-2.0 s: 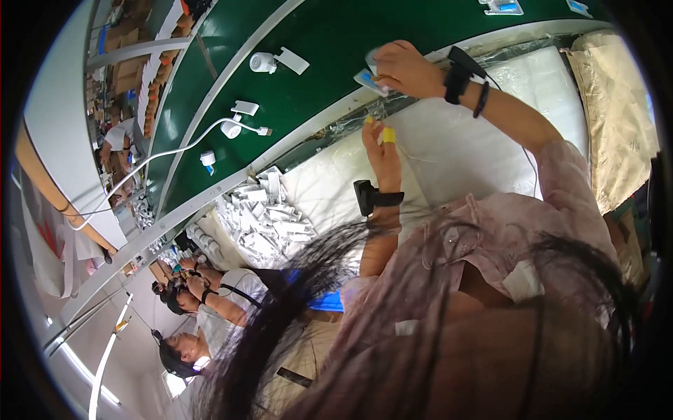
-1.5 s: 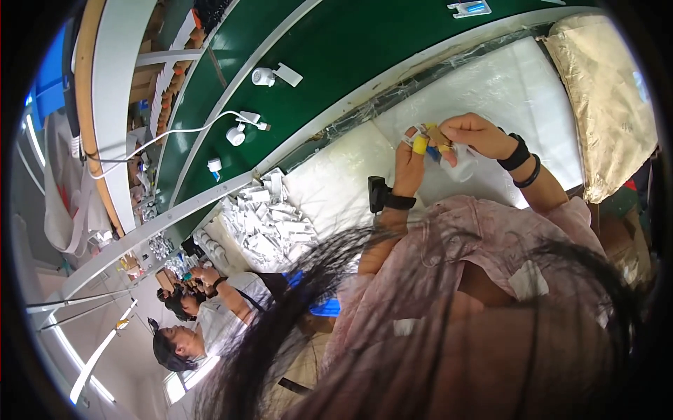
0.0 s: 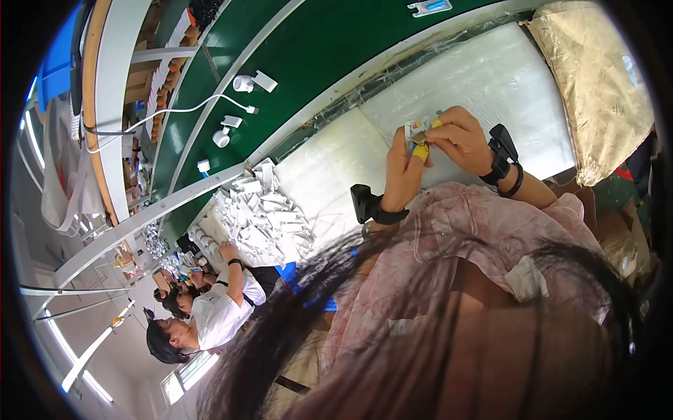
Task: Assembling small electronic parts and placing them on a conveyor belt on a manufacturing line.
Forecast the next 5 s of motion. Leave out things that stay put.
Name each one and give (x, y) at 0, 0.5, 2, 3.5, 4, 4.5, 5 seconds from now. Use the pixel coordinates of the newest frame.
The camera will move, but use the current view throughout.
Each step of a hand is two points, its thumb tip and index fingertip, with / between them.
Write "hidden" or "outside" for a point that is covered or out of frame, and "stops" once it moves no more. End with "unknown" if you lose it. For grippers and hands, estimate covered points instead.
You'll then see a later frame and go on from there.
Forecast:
white mini fan assembly with blue battery: (419, 134) (416, 134) (421, 135) (352, 101) (372, 106) (377, 110) (377, 112)
left hand: (418, 152)/(421, 128) (420, 146)/(420, 127) (427, 142)/(429, 136) (341, 100)/(363, 98) (366, 107)/(381, 105) (366, 114)/(384, 111) (369, 118)/(384, 116)
right hand: (434, 139)/(431, 135) (433, 140)/(431, 134) (435, 142)/(433, 135) (409, 110)/(405, 110) (388, 118)/(393, 121) (393, 126)/(392, 129) (397, 132)/(395, 134)

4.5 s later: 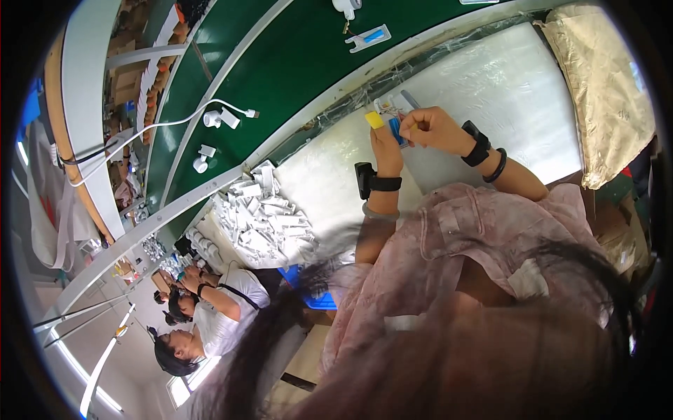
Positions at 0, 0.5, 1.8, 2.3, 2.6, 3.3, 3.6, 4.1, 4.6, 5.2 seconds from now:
white mini fan assembly with blue battery: (393, 117) (389, 118) (271, 90) (248, 143) stops
white mini fan assembly with blue battery: (363, 33) (363, 33) (363, 33) (311, 62) (318, 87) (386, 192) (430, 196) (460, 239) (462, 237) (454, 217)
left hand: (375, 116)/(394, 113) (378, 120)/(392, 117) (279, 112)/(278, 110) (347, 97)/(349, 90) (354, 101)/(354, 96) (394, 140)/(398, 131) (412, 148)/(415, 136) (419, 160)/(420, 136) (425, 170)/(427, 141) (428, 170)/(430, 142)
right hand: (405, 130)/(404, 133) (407, 136)/(405, 138) (370, 73)/(364, 59) (358, 88)/(363, 73) (377, 115)/(374, 108) (438, 156)/(433, 149) (439, 147)/(441, 141) (440, 153)/(439, 147) (441, 160)/(442, 155) (442, 156)/(443, 152)

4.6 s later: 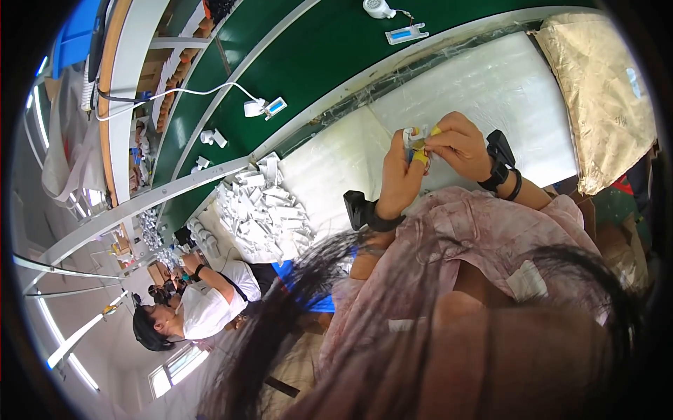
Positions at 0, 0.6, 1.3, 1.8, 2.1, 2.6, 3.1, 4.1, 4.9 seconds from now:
white mini fan assembly with blue battery: (416, 141) (418, 140) (419, 139) (420, 137) (419, 137) (419, 131) (423, 134) (428, 140) (431, 143)
left hand: (415, 158)/(418, 132) (418, 158)/(421, 133) (425, 148)/(422, 130) (428, 144)/(425, 133) (424, 143)/(423, 138) (425, 140)/(425, 128) (428, 145)/(426, 134) (432, 154)/(430, 139) (434, 159)/(435, 145)
right hand: (430, 147)/(430, 141) (432, 145)/(431, 139) (434, 146)/(434, 138) (436, 143)/(436, 138) (435, 145)/(434, 138) (434, 142)/(433, 133) (437, 145)/(436, 138) (440, 152)/(438, 146) (445, 159)/(442, 152)

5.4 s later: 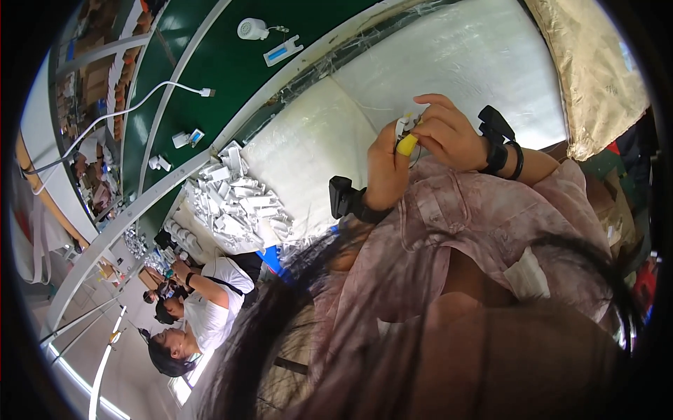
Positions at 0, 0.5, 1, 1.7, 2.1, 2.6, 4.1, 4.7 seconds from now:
white mini fan assembly with blue battery: (406, 127) (405, 127) (403, 125) (404, 123) (409, 121) (404, 119) outside outside
left hand: (409, 139)/(409, 123) (409, 136)/(413, 125) (405, 135)/(411, 136) (410, 139)/(407, 119) (418, 141)/(402, 114) (408, 140)/(399, 117) (256, 106)/(246, 103) (277, 52)/(269, 47)
right hand: (422, 137)/(420, 132) (420, 138)/(419, 131) (414, 138)/(416, 130) (419, 139)/(416, 129) (423, 136)/(422, 128) (418, 135)/(416, 126) (344, 6)/outside (392, 120)/(392, 122)

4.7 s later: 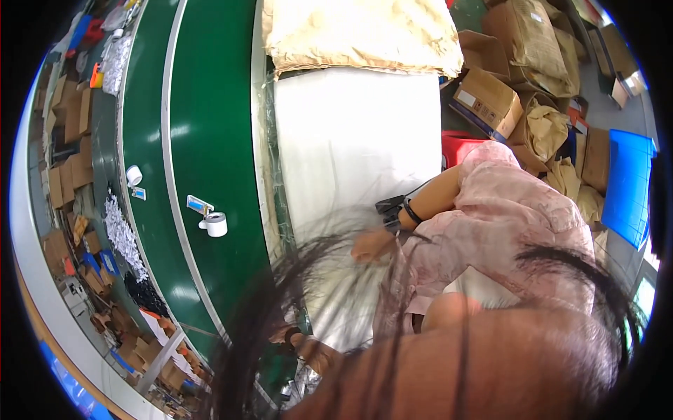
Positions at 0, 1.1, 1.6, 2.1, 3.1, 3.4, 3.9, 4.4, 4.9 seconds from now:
white mini fan assembly with blue battery: hidden (346, 279) (361, 278) (363, 281) (351, 262) (351, 264) (361, 265) (362, 264) (363, 258)
left hand: (261, 292)/(252, 292) (342, 272)/(344, 271) (362, 270)/(352, 259) (360, 270)/(353, 264) (341, 257)/(348, 249) (340, 256)/(348, 248) (358, 264)/(345, 249) (372, 266)/(351, 250) (372, 264)/(351, 250)
right hand: (363, 262)/(365, 260) (354, 264)/(346, 257) (368, 266)/(362, 261) (385, 261)/(374, 260) (356, 247)/(349, 244) (355, 244)/(351, 245) (371, 247)/(367, 248) (372, 250)/(370, 254) (372, 249)/(368, 255)

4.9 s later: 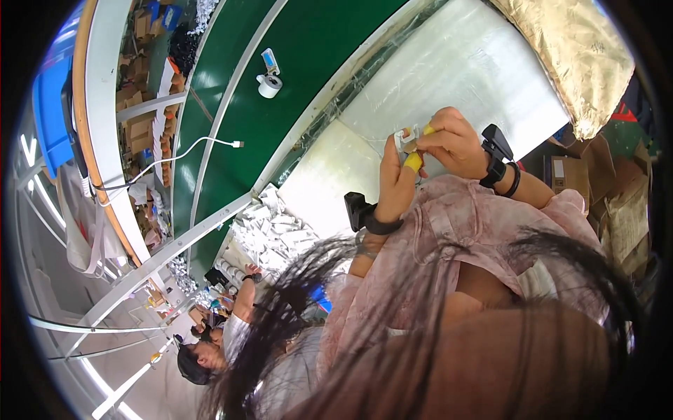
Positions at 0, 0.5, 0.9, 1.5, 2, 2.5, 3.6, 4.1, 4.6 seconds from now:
white mini fan assembly with blue battery: (408, 147) (404, 144) (400, 145) (273, 90) (273, 90) (273, 90) (273, 90) hidden hidden
cardboard box with white label and blue stripe: (569, 178) (569, 178) (569, 178) (569, 178) (569, 178) (569, 178) (569, 178) (589, 192) (576, 177)
left hand: (412, 156)/(409, 130) (408, 149)/(405, 128) (395, 144)/(398, 129) (346, 142)/(326, 131) (390, 175)/(383, 159) (385, 168)/(378, 153) (433, 138)/(426, 119) (444, 108)/(442, 93) (483, 125)/(480, 105)
right hand: (426, 146)/(423, 142) (421, 145)/(418, 140) (411, 146)/(409, 141) (441, 149)/(439, 145) (453, 166)/(445, 159) (448, 158)/(441, 152) (526, 212)/(531, 212) (579, 197)/(586, 193) (547, 204)/(548, 204)

